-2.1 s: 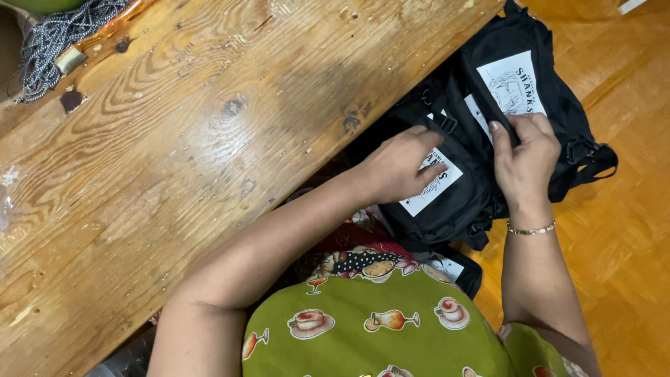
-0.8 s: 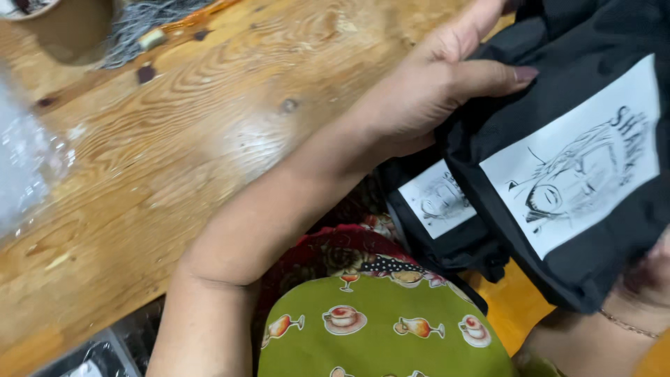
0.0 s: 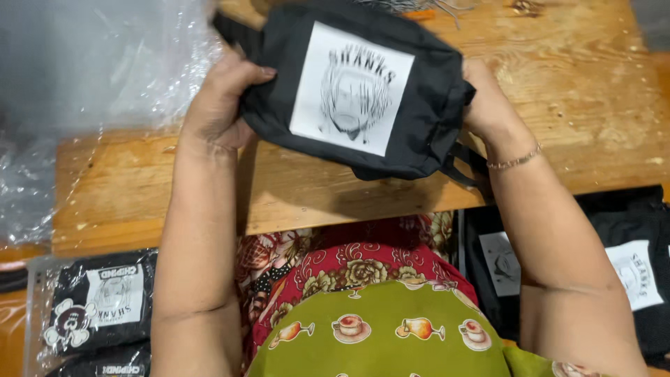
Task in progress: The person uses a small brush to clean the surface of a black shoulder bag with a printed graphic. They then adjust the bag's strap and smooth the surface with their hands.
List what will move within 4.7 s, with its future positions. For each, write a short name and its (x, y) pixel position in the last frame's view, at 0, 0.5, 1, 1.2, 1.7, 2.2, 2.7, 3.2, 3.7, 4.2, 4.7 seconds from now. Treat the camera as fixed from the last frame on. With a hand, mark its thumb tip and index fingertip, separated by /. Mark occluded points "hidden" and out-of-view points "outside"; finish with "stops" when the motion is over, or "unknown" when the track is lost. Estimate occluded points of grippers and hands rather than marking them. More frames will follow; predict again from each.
black shoulder bag with white Shanks print: (353, 92) (343, 127) (340, 120) (334, 126) (340, 141) (340, 143) (342, 128) (340, 108) (333, 96) stops
orange toothbrush: (415, 15) (415, 15) (415, 15) (415, 15) (415, 15) (415, 15) (399, 27) outside (403, 73) (421, 75) (430, 77)
left hand: (272, 72)/(278, 42) (296, 86)/(289, 82) (289, 78)/(297, 74) (286, 83)/(293, 79) (295, 100)/(264, 64) (380, 164)/(370, 114) (386, 160)/(371, 107) (386, 135)/(359, 92) (381, 139)/(337, 63) (384, 135)/(334, 70) (382, 134)/(330, 64)
right hand: (414, 104)/(412, 95) (454, 155)/(449, 105) (425, 143)/(421, 132) (454, 74)/(443, 67) (425, 68)/(416, 62) (378, 77)/(382, 72) (411, 35)/(410, 26) (430, 16)/(435, 17) (418, 77)/(422, 74) (442, 83)/(443, 75) (449, 80)/(451, 75)

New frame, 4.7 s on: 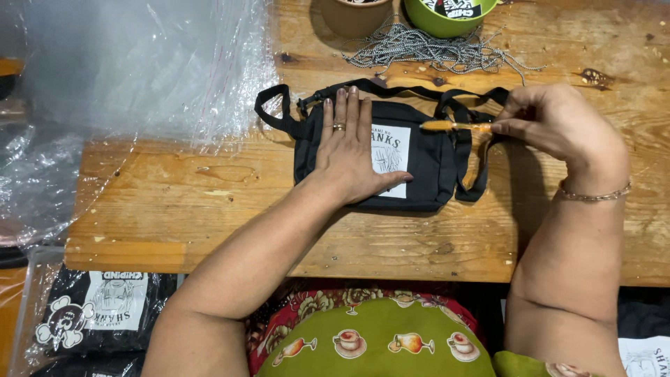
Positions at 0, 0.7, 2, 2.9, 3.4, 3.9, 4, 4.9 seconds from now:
orange toothbrush: (473, 127) (418, 127) (400, 159) (401, 127) (428, 103) (480, 109) (436, 134) (450, 165)
left hand: (413, 179)/(365, 98) (402, 169)/(384, 151) (349, 108)/(358, 85) (409, 173)/(359, 97) (406, 168)/(359, 96) (407, 169)/(360, 97) (407, 164)/(362, 97) (398, 156)/(362, 97)
right hand: (491, 129)/(493, 122) (439, 131)/(443, 128) (406, 160)/(412, 155) (406, 130)/(414, 124) (447, 105)/(454, 105) (498, 116)/(504, 112) (457, 129)/(461, 125) (467, 162)/(466, 161)

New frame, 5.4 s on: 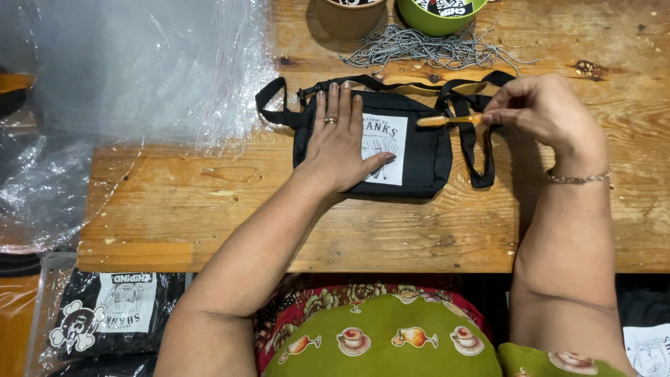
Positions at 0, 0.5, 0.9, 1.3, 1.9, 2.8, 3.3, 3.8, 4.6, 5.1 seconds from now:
orange toothbrush: (470, 119) (447, 146) (430, 153) (403, 149) (389, 161) (396, 142) (454, 150) (468, 142) (362, 130) (438, 104)
left hand: (394, 154)/(358, 96) (395, 151)/(358, 94) (389, 131)/(353, 83) (393, 134)/(352, 82) (392, 134)/(354, 85) (390, 129)/(359, 81) (390, 128)/(363, 85) (396, 138)/(367, 96) (423, 186)/(402, 177) (421, 187)/(420, 148)
right hand: (481, 129)/(477, 124) (464, 136)/(461, 133) (446, 145)/(451, 139) (410, 148)/(412, 142) (397, 162)/(393, 158) (401, 147)/(405, 139) (467, 150)/(475, 149) (484, 141)/(487, 141) (388, 139)/(382, 129) (460, 113)/(458, 109)

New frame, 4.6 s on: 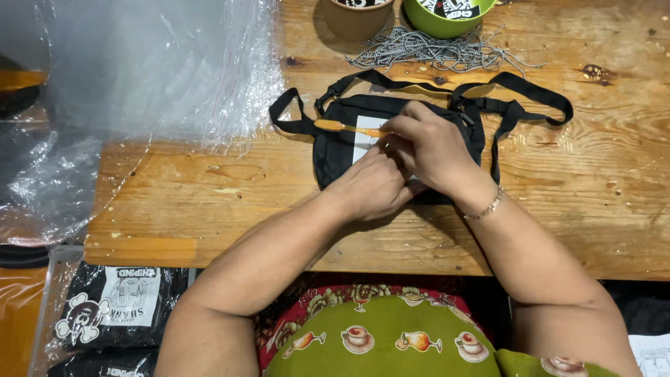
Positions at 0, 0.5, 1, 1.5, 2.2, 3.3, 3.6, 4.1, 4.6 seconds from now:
orange toothbrush: (367, 131) (445, 107) (483, 121) (466, 153) (426, 165) (463, 168) (470, 161) (468, 135) (464, 132)
left hand: (427, 189)/(406, 179) (425, 190)/(425, 150) (426, 193)/(423, 143) (416, 149)/(387, 105) (411, 145)/(390, 106) (410, 185)/(392, 119) (408, 187)/(390, 119) (407, 187)/(389, 118) (409, 189)/(384, 108)
right hand: (393, 141)/(388, 130) (466, 117)/(464, 112) (508, 127)/(501, 124) (477, 158)/(482, 153) (432, 167)/(442, 162) (489, 163)/(484, 155) (492, 155)/(489, 149) (489, 144)/(488, 138) (475, 134)/(483, 128)

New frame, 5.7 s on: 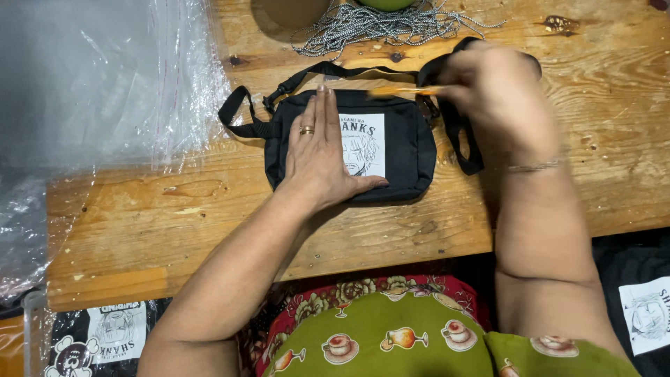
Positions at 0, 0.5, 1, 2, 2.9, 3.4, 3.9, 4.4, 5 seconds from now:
orange toothbrush: (422, 91) (444, 106) (437, 161) (450, 123) (431, 59) (357, 85) (335, 141) (391, 66) (407, 77)
left hand: (386, 183)/(329, 93) (382, 184)/(336, 102) (371, 162)/(333, 100) (356, 151)/(328, 99) (374, 154)/(367, 121) (383, 172)/(379, 134) (389, 171)/(379, 143) (383, 170)/(379, 131) (325, 109)/(303, 85)
right hand: (434, 96)/(441, 87) (466, 111)/(471, 103) (461, 147)/(458, 144) (470, 126)/(469, 115) (457, 72)/(456, 66) (386, 95)/(377, 94) (374, 126)/(363, 124) (420, 82)/(414, 78) (407, 110)/(414, 94)

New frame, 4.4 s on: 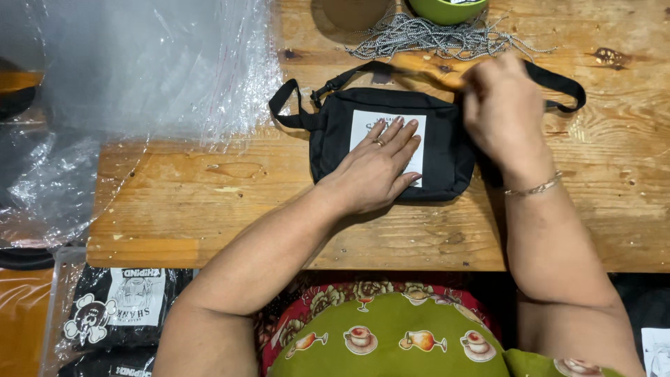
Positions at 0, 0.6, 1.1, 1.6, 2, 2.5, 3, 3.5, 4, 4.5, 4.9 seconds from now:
black shoulder bag with white Shanks print: (392, 146) (407, 143) (410, 178) (411, 197) (414, 202) (417, 200) (410, 186) (408, 194) (395, 174) stops
orange toothbrush: (444, 76) (457, 91) (450, 129) (493, 51) (439, 71) stops
left hand: (417, 177)/(418, 139) (374, 109)/(357, 84) (385, 117)/(356, 104) (395, 146)/(364, 136) (398, 153)/(368, 140) (400, 152)/(373, 136) (386, 141)/(367, 115) (399, 131)/(370, 100) (350, 126)/(345, 86) (430, 122)/(430, 59) (368, 57)/(385, 52)
right hand: (467, 95)/(461, 91) (450, 121)/(460, 106) (446, 143)/(453, 140) (509, 70)/(506, 58) (452, 76)/(447, 61) (435, 104)/(430, 89) (453, 99)/(464, 99) (509, 65)/(495, 73) (548, 48)/(538, 47) (466, 83)/(459, 84) (453, 100)/(470, 105)

